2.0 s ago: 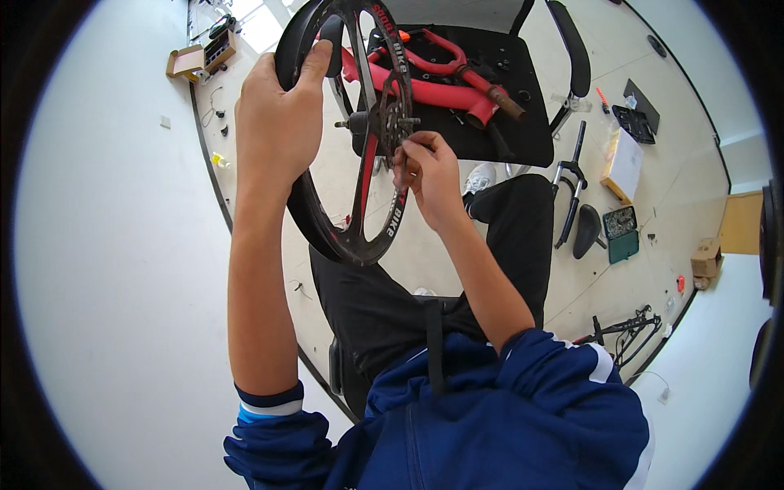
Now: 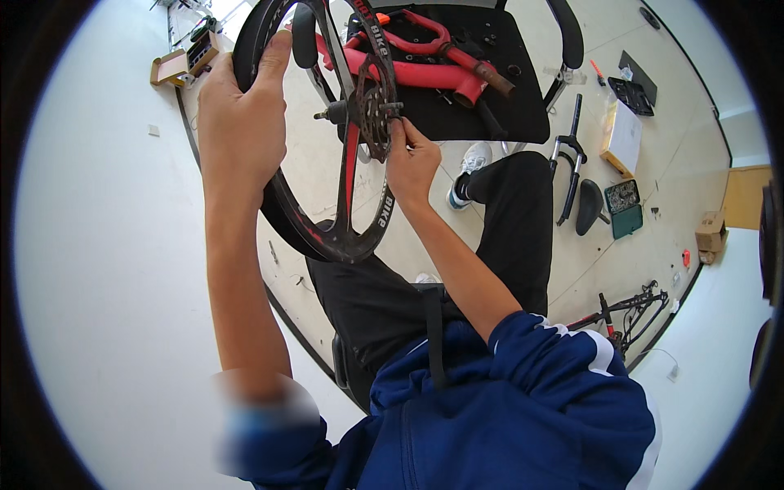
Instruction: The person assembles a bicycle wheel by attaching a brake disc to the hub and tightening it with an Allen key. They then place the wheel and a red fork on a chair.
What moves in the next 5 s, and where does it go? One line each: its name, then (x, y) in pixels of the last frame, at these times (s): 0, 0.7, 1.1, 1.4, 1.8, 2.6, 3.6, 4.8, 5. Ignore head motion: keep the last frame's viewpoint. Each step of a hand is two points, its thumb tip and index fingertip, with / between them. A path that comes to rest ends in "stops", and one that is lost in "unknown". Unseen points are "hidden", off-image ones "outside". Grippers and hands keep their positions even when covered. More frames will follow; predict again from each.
black three-spoke bicycle wheel with brake disc: (343, 116) (328, 116) (321, 112) (319, 109) (326, 104) (330, 102) (309, 99) (323, 96) (327, 101)
black Allen key: (396, 122) (387, 119) (379, 109) (383, 106) (384, 118) (385, 107) hidden (400, 98) (391, 107)
left hand: (285, 36)/(277, 72) (256, 46)/(255, 83) (244, 42)/(247, 78) (256, 41)/(253, 82) (263, 38)/(257, 79) (261, 41)/(257, 78) (245, 73)/(244, 96) (272, 60)/(265, 87) (276, 54)/(270, 85)
right hand: (395, 123)/(391, 121) (384, 123)/(383, 115) (378, 118)/(382, 106) (393, 117)/(388, 104) (387, 131)/(386, 115) (394, 113)/(390, 101) (383, 127)/(382, 136) (414, 109)/(404, 98) (401, 114)/(394, 105)

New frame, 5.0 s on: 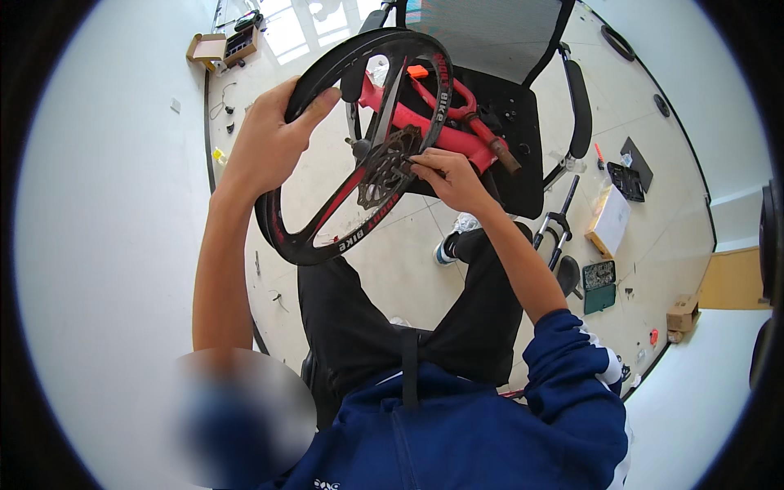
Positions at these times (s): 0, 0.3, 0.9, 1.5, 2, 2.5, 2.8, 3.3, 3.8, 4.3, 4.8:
black three-spoke bicycle wheel with brake disc: (365, 147) (361, 151) (357, 149) (355, 149) (355, 148) (358, 148) (362, 148) (371, 148) (367, 153) (369, 154) (383, 170)
black Allen key: (409, 162) (413, 160) (410, 157) (410, 158) (407, 160) (407, 156) (419, 145) (441, 125) (446, 146) (447, 150) (447, 163)
left hand: (337, 92)/(317, 115) (343, 90)/(319, 112) (341, 88)/(314, 110) (338, 88)/(313, 110) (336, 90)/(317, 111) (334, 90)/(315, 112) (345, 94)/(323, 112) (348, 100)/(327, 122) (329, 81)/(310, 115) (338, 78)/(316, 113) (368, 108)/(344, 145)
right hand: (417, 170)/(413, 160) (417, 170)/(413, 165) (412, 166)/(405, 161) (412, 166)/(403, 161) (409, 168)/(401, 160) (424, 164)/(412, 156) (427, 166)/(416, 160) (449, 141)/(441, 134) (469, 139)/(459, 138) (457, 143)/(449, 141) (436, 161)/(432, 157)

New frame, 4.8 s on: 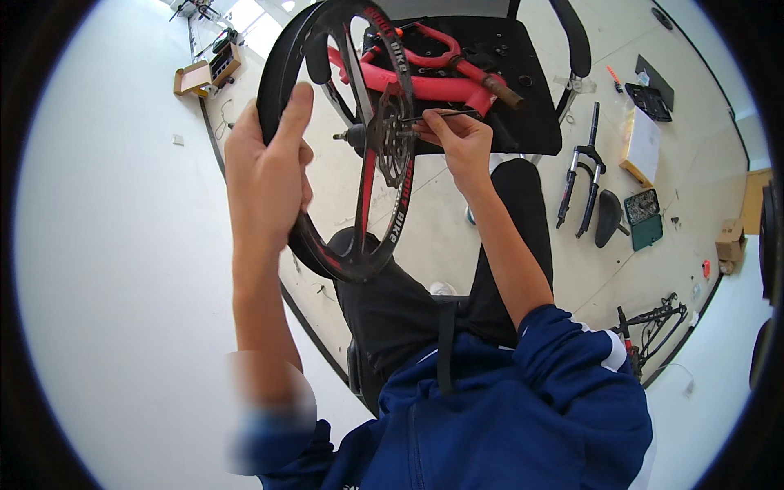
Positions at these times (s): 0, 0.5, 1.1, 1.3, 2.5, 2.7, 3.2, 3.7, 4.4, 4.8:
black three-spoke bicycle wheel with brake disc: (349, 140) (365, 188) (359, 205) (358, 205) (360, 200) (354, 203) stops
black Allen key: (441, 115) (446, 152) (449, 166) (452, 169) (451, 169) (449, 167) (449, 163) stops
left hand: (308, 84)/(305, 128) (363, 279)/(359, 276) (337, 231)/(345, 236) (370, 212)/(366, 208) (389, 132)/(404, 137) (408, 135)/(418, 133) (444, 160)/(445, 157) (450, 165)/(446, 160) (449, 160)/(451, 151) (449, 161)/(451, 150)
right hand: (428, 116)/(423, 113) (433, 155)/(428, 155) (433, 169)/(429, 168) (434, 170)/(431, 168) (429, 175)/(425, 172) (427, 176)/(422, 167) (426, 176)/(421, 167) (419, 181)/(414, 176) stops

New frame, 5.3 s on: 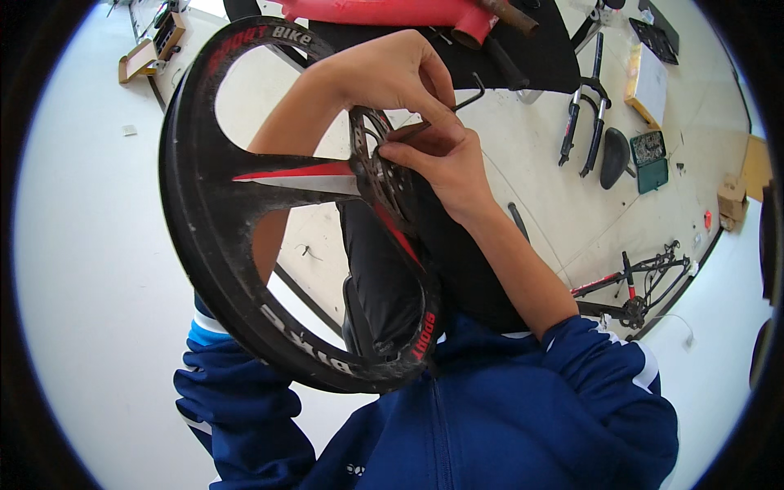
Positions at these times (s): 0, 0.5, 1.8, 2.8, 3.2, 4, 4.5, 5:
black three-spoke bicycle wheel with brake disc: (304, 198) (304, 200) (319, 190) (309, 197) (308, 198) (304, 201) stops
black Allen key: (451, 110) (450, 114) (413, 44) (442, 114) (449, 121) (456, 129) (454, 126) (452, 118)
left hand: (450, 131)/(436, 111) (444, 121)/(452, 105) (419, 34)/(416, 33) (446, 128)/(443, 105) (453, 129)/(451, 112) (451, 146)/(445, 130) (451, 141)/(447, 121) (452, 137)/(446, 123)
right hand: (387, 154)/(387, 142) (396, 146)/(392, 139) (520, 41)/(525, 36) (410, 155)/(405, 148) stops

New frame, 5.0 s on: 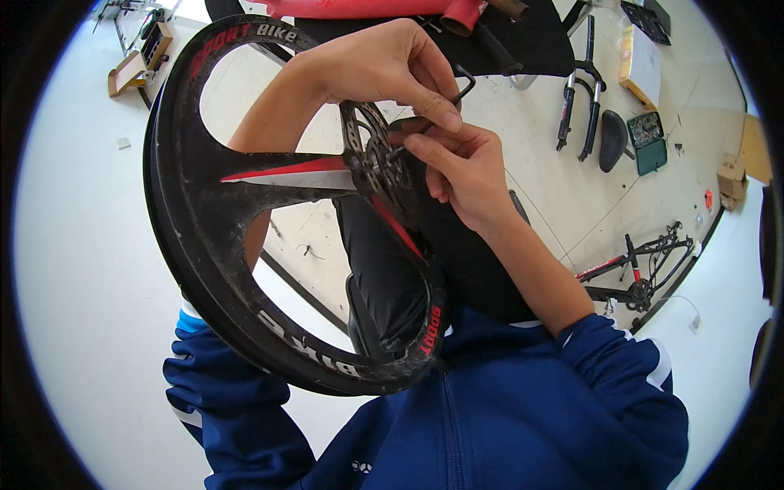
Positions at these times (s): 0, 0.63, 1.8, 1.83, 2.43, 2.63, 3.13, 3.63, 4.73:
black three-spoke bicycle wheel with brake disc: (298, 198) (297, 198) (305, 196) (305, 196) (304, 197) (302, 199) (328, 194) (330, 182) (316, 189)
black Allen key: (448, 104) (435, 103) (424, 89) (426, 88) (446, 119) (447, 121) (446, 135) (411, 155) (455, 138)
left hand: (450, 123)/(442, 110) (445, 110)/(442, 92) (443, 66)/(441, 60) (443, 66)/(440, 60) (454, 122)/(455, 104) (455, 125)/(456, 107) (438, 139)/(449, 127) (437, 150)/(433, 138) (444, 154)/(442, 150)
right hand: (411, 142)/(404, 140) (407, 145)/(402, 138) (543, 119)/(529, 112) (544, 123)/(532, 116) (417, 157)/(413, 151) (417, 157)/(412, 150) (402, 175)/(395, 168) (389, 177)/(386, 177) (396, 183)/(393, 175)

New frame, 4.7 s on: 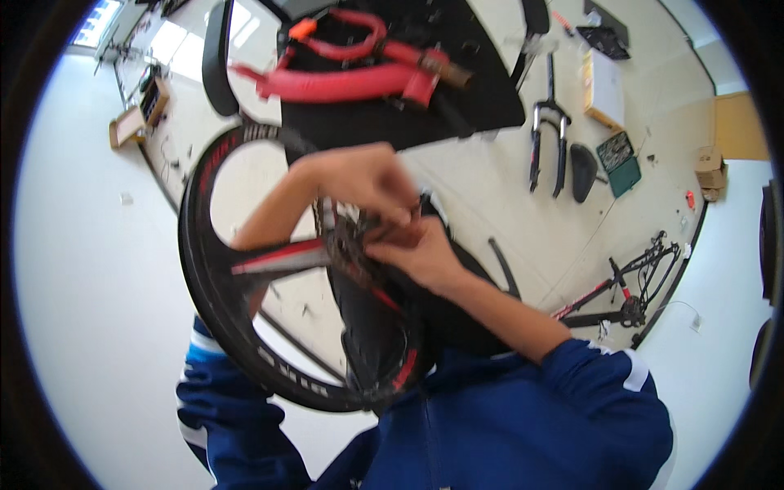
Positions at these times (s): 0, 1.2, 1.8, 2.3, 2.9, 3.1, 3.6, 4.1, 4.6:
black three-spoke bicycle wheel with brake disc: (304, 263) (292, 274) (292, 275) (290, 275) (302, 266) (302, 266) (302, 266) (295, 273) (290, 277)
black Allen key: (414, 208) (405, 207) (406, 206) (404, 216) (351, 155) (344, 166) (370, 171) (411, 191) (395, 213)
left hand: (404, 225)/(404, 220) (407, 219)/(407, 205) (408, 220)/(412, 207) (397, 218)/(404, 211) (345, 155)/(349, 143) (341, 165)/(345, 158) (368, 170)/(370, 156) (377, 207)/(382, 191) (362, 221)/(370, 204)
right hand: (370, 252)/(367, 245) (375, 246)/(369, 238) (372, 245)/(367, 242) (371, 251)/(363, 242) (468, 86)/(469, 77) (457, 88)/(454, 81) (452, 157)/(447, 143) (389, 223)/(385, 218) (373, 239)/(369, 234)

